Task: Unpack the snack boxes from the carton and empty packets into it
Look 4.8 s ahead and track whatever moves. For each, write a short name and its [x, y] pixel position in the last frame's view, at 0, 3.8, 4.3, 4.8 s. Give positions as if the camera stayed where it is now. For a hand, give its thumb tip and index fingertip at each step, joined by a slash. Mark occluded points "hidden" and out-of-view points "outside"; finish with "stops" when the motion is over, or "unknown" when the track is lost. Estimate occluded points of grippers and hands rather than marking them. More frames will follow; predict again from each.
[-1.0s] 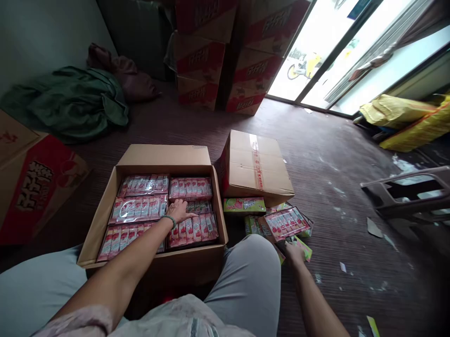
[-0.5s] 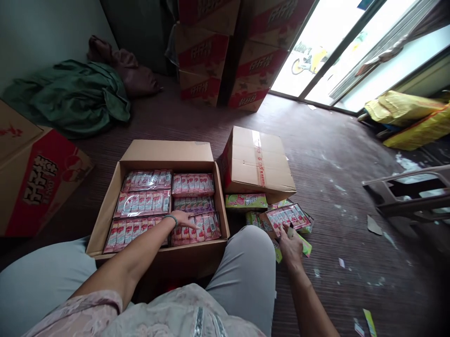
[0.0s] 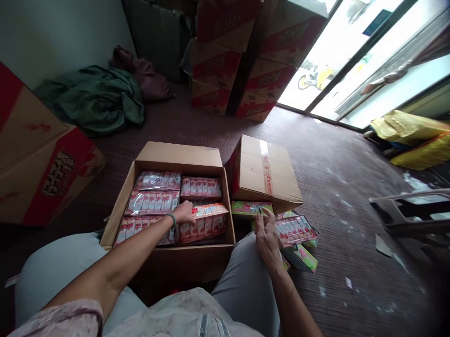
red-orange snack box: [141, 229] hidden [201, 229] [188, 235]
small utility knife: [264, 216] [261, 220] [256, 221] hidden
right hand: [254, 214]/[255, 208] [256, 218]/[258, 212] [255, 218]/[253, 211] [232, 223]/[229, 218]

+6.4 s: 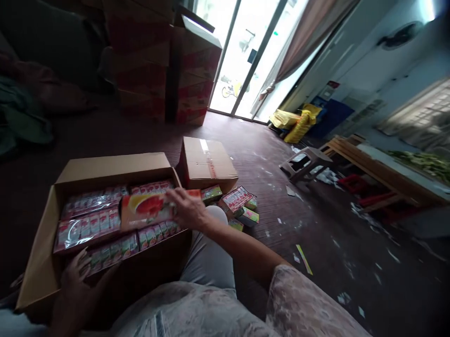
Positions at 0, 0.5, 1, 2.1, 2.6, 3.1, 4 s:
red-orange snack box: [159, 208] [250, 230] [239, 225] [243, 235] [238, 236] [231, 222] [237, 222]
red-orange snack box: [89, 227] [89, 227] [89, 227] [95, 236] [105, 241] [116, 243] [147, 247]
right hand: [172, 213]/[169, 191] [250, 230]/[250, 222] [232, 226]/[231, 225] [233, 235]/[246, 234] [231, 247]/[234, 229] [236, 228]/[236, 214] [124, 260]/[126, 263]

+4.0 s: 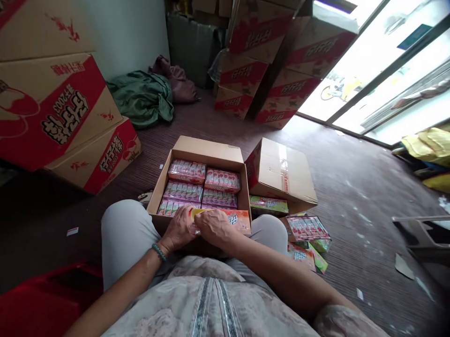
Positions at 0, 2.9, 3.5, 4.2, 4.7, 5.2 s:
red-orange snack box: [218, 223] [332, 304] [311, 290] stops
red-orange snack box: [222, 180] [222, 180] [222, 180] [225, 186] [224, 193] [212, 214]
right hand: [203, 223]/[202, 225] [355, 306]/[365, 326] [316, 264]/[304, 268] [283, 204]/[281, 201] [280, 204]/[278, 201] [216, 219]/[213, 220]

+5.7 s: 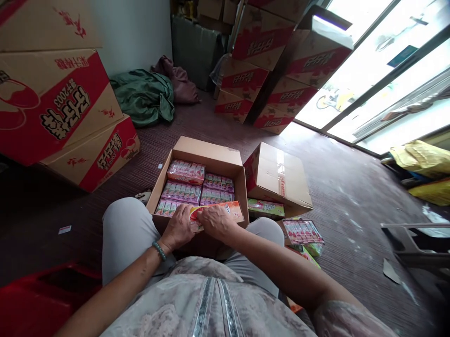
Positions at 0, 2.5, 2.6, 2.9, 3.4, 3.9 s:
red-orange snack box: [214, 215] [313, 233] stops
red-orange snack box: [186, 171] [188, 170] [188, 171] [186, 183] [203, 193] [212, 220]
left hand: [199, 223]/[196, 209] [196, 178]/[191, 162] [197, 180]/[191, 162] [181, 183]/[186, 172] [189, 196]/[191, 185] [200, 231]/[195, 209]
right hand: [205, 218]/[205, 221] [255, 197]/[256, 194] [253, 197]/[255, 194] [254, 198]/[256, 196] [261, 198]/[257, 196] [203, 225]/[201, 225]

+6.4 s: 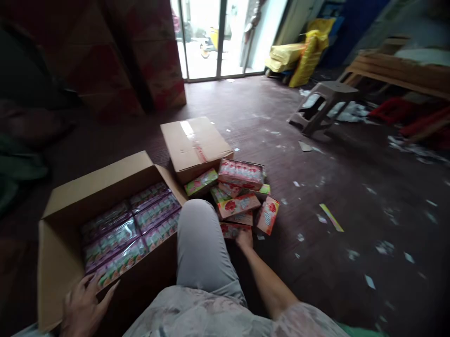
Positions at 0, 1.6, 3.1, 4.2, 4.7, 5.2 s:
purple snack box: [111, 241] [101, 236] hidden [103, 238] [103, 238] hidden
right hand: [241, 235]/[240, 229] [183, 202]/[186, 196] [183, 203]/[187, 197] [179, 204]/[186, 199] [180, 204]/[187, 199] [178, 204]/[187, 195]

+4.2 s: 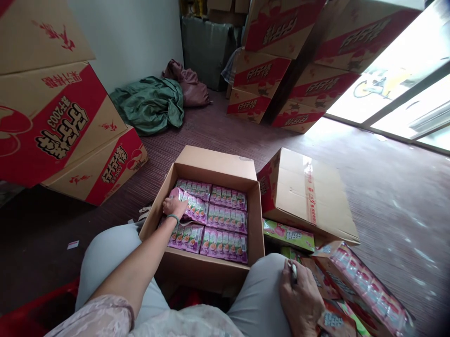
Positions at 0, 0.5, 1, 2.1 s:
purple snack box: [188, 206] [188, 205] hidden [213, 260]
right hand: [287, 265]/[290, 261] [287, 265]/[291, 261] [295, 272]/[296, 260] [251, 259]/[246, 256]

